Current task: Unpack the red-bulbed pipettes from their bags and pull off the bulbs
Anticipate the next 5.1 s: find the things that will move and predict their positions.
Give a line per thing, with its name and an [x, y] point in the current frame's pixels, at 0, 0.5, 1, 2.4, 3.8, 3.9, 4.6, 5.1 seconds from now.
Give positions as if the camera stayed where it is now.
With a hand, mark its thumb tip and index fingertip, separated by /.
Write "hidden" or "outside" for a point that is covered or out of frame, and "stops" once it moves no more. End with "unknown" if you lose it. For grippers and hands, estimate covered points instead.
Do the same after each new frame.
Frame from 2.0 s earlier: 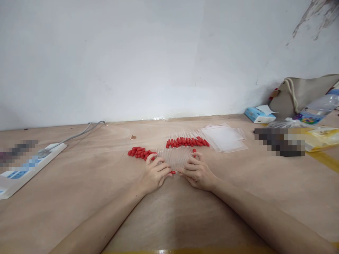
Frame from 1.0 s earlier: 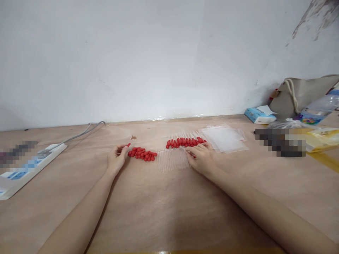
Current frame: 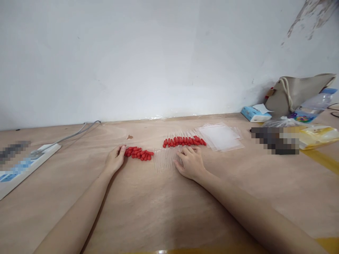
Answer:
red rubber bulb: hidden [165, 145] hidden [170, 174] [126, 144] [129, 145] [125, 151] hidden
clear glass pipette tube: hidden hidden hidden [176, 173] [183, 149] [183, 151] [180, 160] hidden
left hand: [125, 147]/[127, 146] [147, 146]/[146, 144] [178, 142]/[178, 141] [169, 174]/[168, 174] [125, 145]/[124, 144] [127, 146]/[127, 146] [121, 145]/[125, 145] [161, 148]/[162, 144]
right hand: [176, 161]/[177, 155] [186, 155]/[184, 152] [192, 156]/[188, 156] [180, 174]/[177, 173] [188, 152]/[185, 152] [187, 153]/[184, 153] [181, 158]/[183, 153] [189, 155]/[189, 155]

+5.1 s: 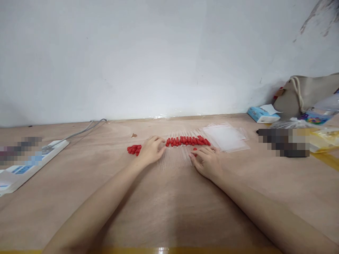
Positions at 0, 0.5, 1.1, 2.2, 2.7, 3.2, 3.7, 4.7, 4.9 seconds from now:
red rubber bulb: [167, 144] [166, 140] [165, 160] [157, 164] [130, 141] [133, 148] hidden hidden hidden
clear glass pipette tube: hidden hidden [175, 149] [190, 158] [185, 148] [179, 154] hidden hidden hidden
red rubber bulb: hidden hidden [167, 148] [167, 148] [167, 148] [167, 148] [167, 148] [166, 158] [170, 162]
clear glass pipette tube: hidden hidden hidden hidden hidden hidden hidden [179, 154] [180, 163]
left hand: [164, 146]/[165, 143] [167, 141]/[169, 139] [162, 165]/[165, 160] [156, 164]/[160, 163] [127, 144]/[124, 139] [132, 146]/[132, 145] [139, 148]/[138, 145] [162, 159]/[162, 157] [167, 163]/[167, 160]
right hand: [193, 154]/[192, 154] [194, 153]/[193, 154] [189, 161]/[189, 148] [194, 162]/[188, 159] [189, 151]/[187, 152] [182, 154]/[182, 154] [175, 157]/[181, 153] [185, 160]/[185, 146] [182, 165]/[179, 159]

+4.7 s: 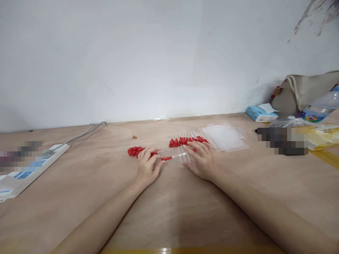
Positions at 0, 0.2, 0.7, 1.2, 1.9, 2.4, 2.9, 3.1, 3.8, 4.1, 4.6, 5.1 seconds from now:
red rubber bulb: [167, 159] [170, 163] [173, 170] [173, 172] [148, 150] hidden hidden hidden hidden hidden hidden hidden
clear glass pipette tube: [180, 155] [181, 164] [179, 170] [180, 172] [189, 153] [182, 151] hidden hidden hidden hidden hidden hidden
red rubber bulb: hidden hidden hidden hidden hidden hidden hidden [171, 144] [171, 144] [171, 141] [160, 149] [173, 164]
clear glass pipette tube: hidden hidden hidden hidden hidden hidden hidden hidden hidden hidden [169, 149] [182, 165]
left hand: [163, 160]/[162, 158] [167, 164]/[167, 161] [172, 170]/[171, 170] [171, 172]/[171, 174] [147, 152]/[150, 150] [145, 147]/[145, 146] [162, 164]/[159, 151] [170, 176]/[166, 149] [169, 149]/[164, 145] [174, 142]/[169, 143] [163, 150]/[163, 150] [169, 168]/[172, 163]
right hand: [185, 161]/[185, 147] [182, 165]/[179, 160] [182, 171]/[179, 169] [186, 170]/[178, 171] [194, 158]/[188, 153] [185, 152]/[183, 153] [175, 157]/[177, 155] [173, 162]/[176, 157] [192, 154]/[193, 156] [192, 155]/[193, 158] [194, 153]/[192, 151] [185, 165]/[181, 161]

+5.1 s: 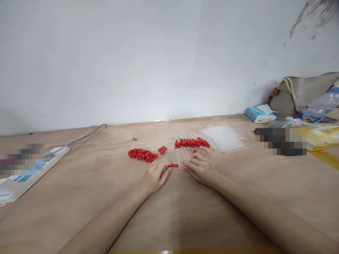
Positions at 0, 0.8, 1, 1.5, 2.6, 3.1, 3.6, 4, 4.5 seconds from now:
red rubber bulb: [174, 166] [173, 177] [160, 165] [148, 142] hidden hidden hidden hidden hidden
clear glass pipette tube: [183, 167] [179, 177] [188, 167] [177, 151] hidden hidden hidden hidden hidden
red rubber bulb: [162, 149] [162, 149] [162, 149] [162, 149] [159, 148] [170, 166] [174, 172] [174, 178] [172, 178]
clear glass pipette tube: [168, 143] [168, 143] [168, 143] [168, 143] hidden [183, 165] [180, 173] [181, 178] [179, 177]
left hand: [170, 170]/[173, 165] [173, 177]/[173, 177] [160, 166]/[163, 166] [147, 145]/[148, 141] [163, 146]/[159, 150] [169, 167]/[168, 167] [174, 174]/[175, 172] [173, 177]/[173, 178] [168, 176]/[170, 178]
right hand: [186, 166]/[182, 162] [189, 176]/[181, 175] [196, 168]/[186, 165] [182, 155]/[178, 153] [179, 157]/[180, 153] [189, 168]/[188, 155] [183, 174]/[181, 172] [187, 178]/[180, 175] [193, 177]/[184, 175]

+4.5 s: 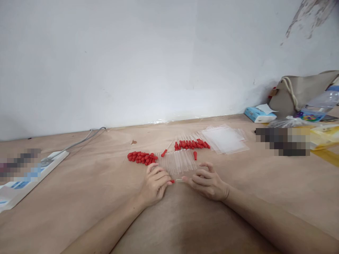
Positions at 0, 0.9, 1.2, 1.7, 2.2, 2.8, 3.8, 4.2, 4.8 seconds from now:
clear glass pipette tube: [180, 181] [173, 156] hidden hidden hidden hidden hidden hidden hidden
red rubber bulb: [164, 153] [164, 153] [165, 152] [160, 149] [169, 173] [173, 184] [138, 146] [141, 151] [140, 146]
clear glass pipette tube: [170, 145] [170, 145] [171, 144] [170, 143] [178, 173] [179, 183] [178, 156] [169, 162] hidden
left hand: [169, 180]/[170, 182] [151, 153]/[149, 153] [165, 154]/[160, 153] [160, 152]/[159, 152] [170, 176]/[171, 173] [170, 183]/[170, 186] [137, 149]/[138, 144] [142, 153]/[141, 151] [145, 146]/[143, 147]
right hand: [194, 180]/[184, 178] [174, 159]/[175, 161] [167, 169]/[173, 164] [177, 157]/[177, 146] [183, 175]/[179, 172] [187, 182]/[179, 181] [181, 157]/[178, 156] [169, 165]/[171, 165] [175, 161]/[178, 156]

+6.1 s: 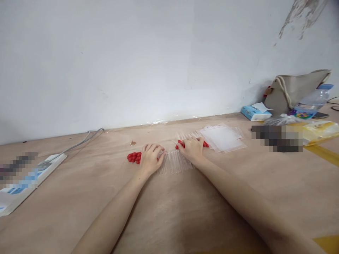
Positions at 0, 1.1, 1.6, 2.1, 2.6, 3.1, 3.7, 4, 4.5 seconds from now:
red rubber bulb: [177, 146] [181, 180] [196, 170] [199, 151] [197, 152] [197, 155] [197, 155] [197, 155] hidden
clear glass pipette tube: hidden [174, 180] [158, 171] [160, 159] [163, 163] hidden hidden hidden hidden
red-bulbed glass pipette: hidden hidden hidden [178, 147] [178, 147] [178, 147] [176, 145] [171, 147] [179, 171]
left hand: [165, 152]/[164, 151] [170, 179]/[174, 178] [158, 175]/[163, 173] [157, 164]/[162, 160] [170, 173]/[172, 164] [168, 166]/[171, 161] [173, 143]/[175, 144] [165, 148]/[167, 148] [170, 172]/[173, 171]
right hand: [180, 143]/[183, 147] [184, 179]/[183, 179] [195, 174]/[194, 175] [202, 153]/[201, 152] [199, 154]/[199, 155] [198, 152]/[197, 153] [199, 150]/[198, 152] [199, 151]/[197, 151] [184, 173]/[182, 168]

